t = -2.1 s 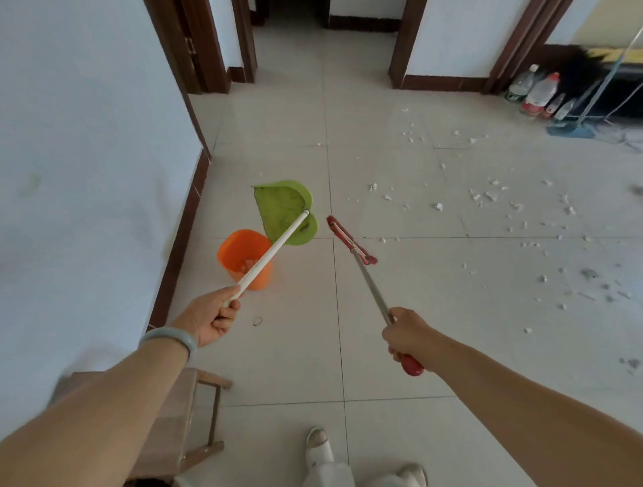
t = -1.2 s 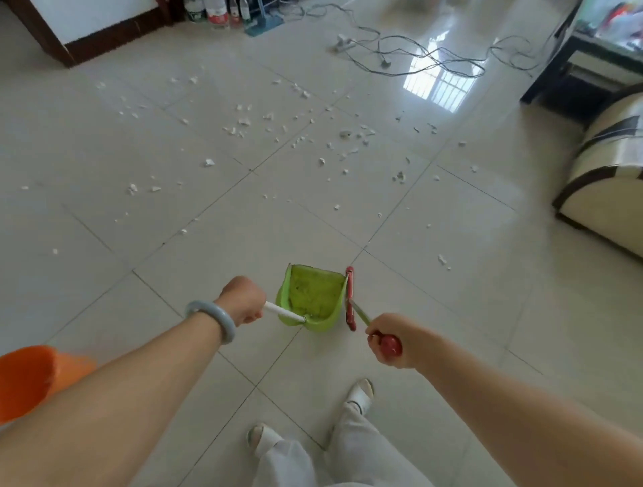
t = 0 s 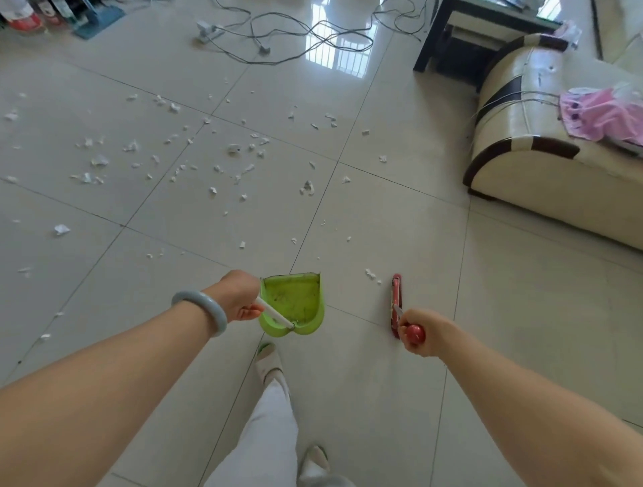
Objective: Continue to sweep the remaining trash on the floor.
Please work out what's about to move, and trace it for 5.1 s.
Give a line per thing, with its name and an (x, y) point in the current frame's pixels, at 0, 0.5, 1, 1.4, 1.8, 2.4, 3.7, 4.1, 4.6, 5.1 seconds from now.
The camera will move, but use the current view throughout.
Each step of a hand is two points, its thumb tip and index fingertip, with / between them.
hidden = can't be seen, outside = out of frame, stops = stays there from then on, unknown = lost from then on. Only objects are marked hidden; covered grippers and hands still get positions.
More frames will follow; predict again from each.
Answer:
green dustpan with white handle: (291, 304) (219, 209) (169, 200) (173, 222) (182, 225) (144, 190) (289, 109) (243, 80) (225, 59) (299, 44)
red broom with metal handle: (399, 312) (307, 201) (238, 179) (277, 212) (242, 210) (219, 173) (357, 95) (297, 72) (278, 56) (367, 36)
left hand: (250, 289)/(258, 297) (178, 213)/(184, 218) (120, 206)/(129, 214) (125, 225)/(134, 227) (110, 229)/(120, 232) (102, 198)/(108, 199) (241, 92)/(236, 100) (203, 71)/(209, 76) (194, 46)/(196, 58) (271, 37)/(274, 39)
right hand: (405, 332)/(401, 323) (302, 226)/(301, 221) (254, 200)/(256, 197) (278, 234)/(278, 229) (230, 239)/(233, 230) (242, 197)/(244, 191) (366, 106)/(368, 102) (304, 96)/(302, 93) (295, 74)/(295, 72) (379, 53)/(378, 52)

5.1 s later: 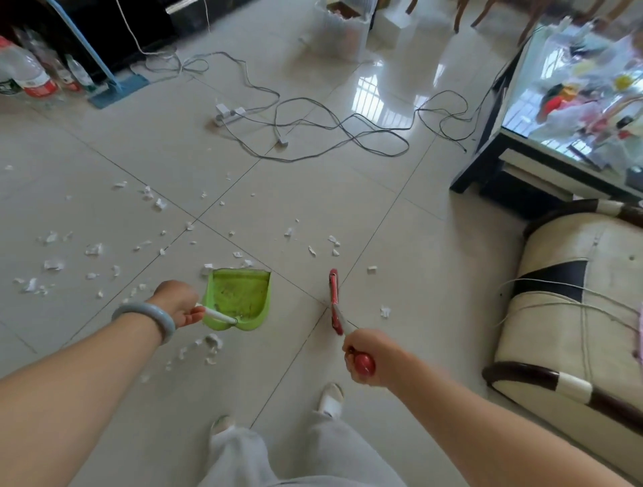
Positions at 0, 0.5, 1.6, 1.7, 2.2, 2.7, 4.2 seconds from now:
green dustpan with white handle: (236, 299) (336, 284) (203, 253) (205, 249) (273, 224) (302, 208) (170, 233)
red broom with metal handle: (339, 314) (441, 315) (276, 246) (286, 237) (390, 210) (388, 196) (265, 162)
left hand: (185, 300)/(194, 295) (274, 287)/(274, 284) (168, 270)/(172, 267) (167, 262)/(175, 259) (229, 232)/(234, 230) (252, 224)/(257, 225) (125, 264)/(129, 261)
right hand: (349, 357)/(348, 351) (455, 347)/(452, 341) (300, 282)/(302, 278) (304, 276)/(305, 272) (385, 240)/(383, 238) (384, 223)/(383, 215) (277, 192)/(275, 185)

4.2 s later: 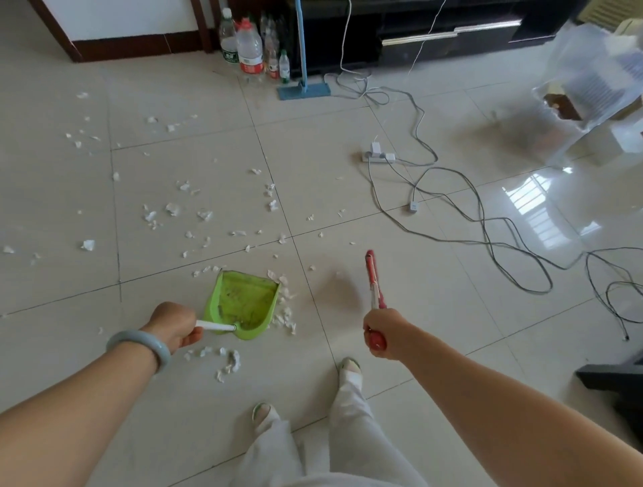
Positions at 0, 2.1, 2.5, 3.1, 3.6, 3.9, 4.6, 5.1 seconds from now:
green dustpan with white handle: (241, 304) (248, 241) (242, 273) (255, 295) (269, 282) (263, 290) (146, 395) outside
red broom with metal handle: (375, 292) (334, 184) (307, 210) (296, 236) (332, 214) (326, 227) (211, 294) (117, 358)
left hand: (184, 320)/(189, 316) (198, 285)/(206, 281) (203, 327)/(211, 322) (218, 350)/(221, 347) (230, 341)/(232, 338) (226, 355)/(232, 350) outside/(101, 483) outside
right hand: (367, 331)/(369, 327) (344, 209)/(338, 201) (311, 247)/(312, 243) (317, 265)/(314, 261) (337, 244)/(340, 240) (343, 260)/(339, 253) (240, 325)/(229, 327) (171, 378)/(174, 376)

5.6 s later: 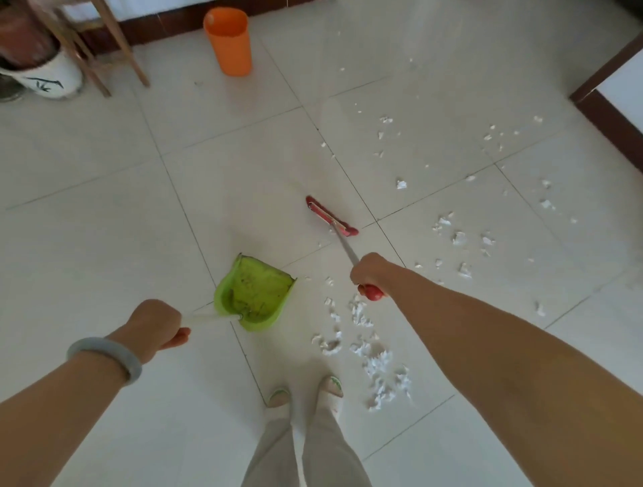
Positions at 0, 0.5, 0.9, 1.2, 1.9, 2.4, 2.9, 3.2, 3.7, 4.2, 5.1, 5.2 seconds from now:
green dustpan with white handle: (253, 293) (264, 307) (270, 346) (260, 364) (223, 391) (301, 461) (331, 456) (312, 438) (329, 473) (336, 478) (338, 463) (335, 464)
red broom with metal handle: (342, 237) (362, 279) (381, 351) (384, 374) (346, 375) (442, 469) (450, 420) (416, 399) (442, 466) outside outside outside
pile of white paper scraps: (368, 351) (368, 351) (368, 351) (368, 351) (368, 351) (405, 429) (399, 422) (399, 422) (399, 422) (399, 422) (357, 434) (349, 427)
left hand: (174, 319)/(180, 323) (187, 327)/(190, 330) (193, 349)/(194, 359) (173, 358)/(176, 352) (122, 429)/(126, 430) (217, 484)/outside outside (225, 482)/(235, 485) (262, 458)/(268, 470) (300, 450)/(302, 463) (327, 435)/(324, 427) (324, 435)/(323, 426)
right hand: (361, 279)/(361, 281) (433, 332)/(418, 324) (477, 434)/(454, 419) (503, 439)/(475, 436) (434, 417)/(416, 406) outside outside/(541, 455) (513, 480)/(485, 452) outside outside outside outside

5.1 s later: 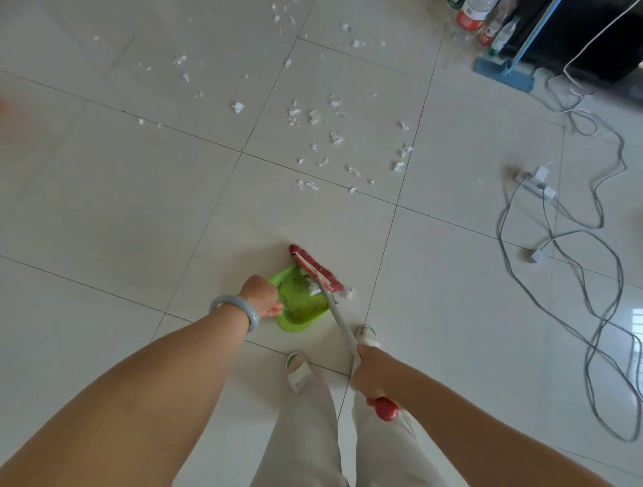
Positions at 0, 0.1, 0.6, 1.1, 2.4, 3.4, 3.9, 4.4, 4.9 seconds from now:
green dustpan with white handle: (296, 303) (295, 304) (278, 307) (260, 319) (272, 362) (160, 314) (151, 313) (142, 313) (95, 333)
red broom with metal handle: (333, 304) (325, 308) (324, 277) (304, 294) (396, 339) (252, 336) (146, 340) (166, 320) (133, 338)
pile of white paper scraps: (313, 286) (302, 286) (285, 284) (268, 300) (273, 323) (205, 295) (200, 295) (192, 294) (151, 311)
left hand: (271, 291)/(272, 292) (269, 292)/(270, 293) (230, 315)/(238, 316) (217, 326)/(222, 328) (210, 369)/(217, 367) (117, 292)/(115, 294) (119, 281)/(115, 282) (85, 295)/(80, 297) (27, 328)/(26, 330)
right hand: (360, 373)/(354, 357) (361, 382)/(345, 371) (374, 351)/(365, 341) (352, 361)/(351, 365) (427, 395)/(422, 391) (241, 390)/(233, 391) (135, 413)/(138, 404) (172, 398)/(182, 373) (133, 412)/(124, 414)

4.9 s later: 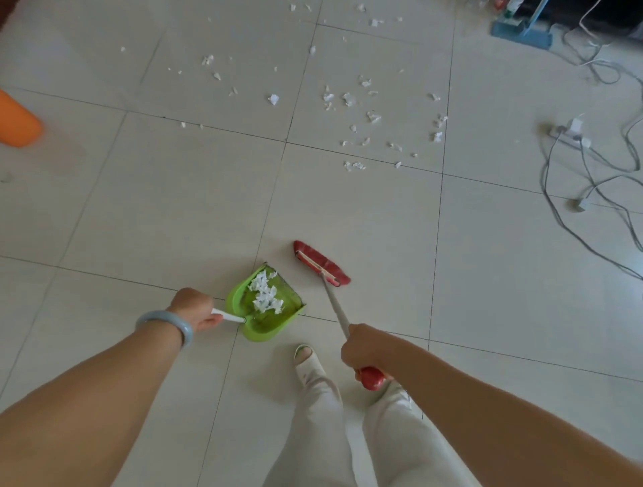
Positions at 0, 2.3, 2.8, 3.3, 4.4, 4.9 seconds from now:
green dustpan with white handle: (263, 304) (257, 387) (233, 411) (256, 338) (372, 90) (331, 21)
red broom with metal handle: (331, 292) (299, 352) (286, 406) (356, 313) (455, 124) (394, 15)
pile of white paper scraps: (265, 293) (253, 377) (230, 397) (254, 326) (370, 78) (329, 12)
left hand: (207, 306)/(211, 306) (195, 420)/(197, 409) (183, 420)/(170, 461) (197, 365)/(197, 353) (307, 90)/(313, 88) (270, 27)/(272, 10)
right hand: (351, 355)/(349, 356) (359, 400)/(351, 392) (357, 452)/(344, 447) (395, 373)/(389, 366) (466, 123)/(472, 115) (393, 18)/(394, 11)

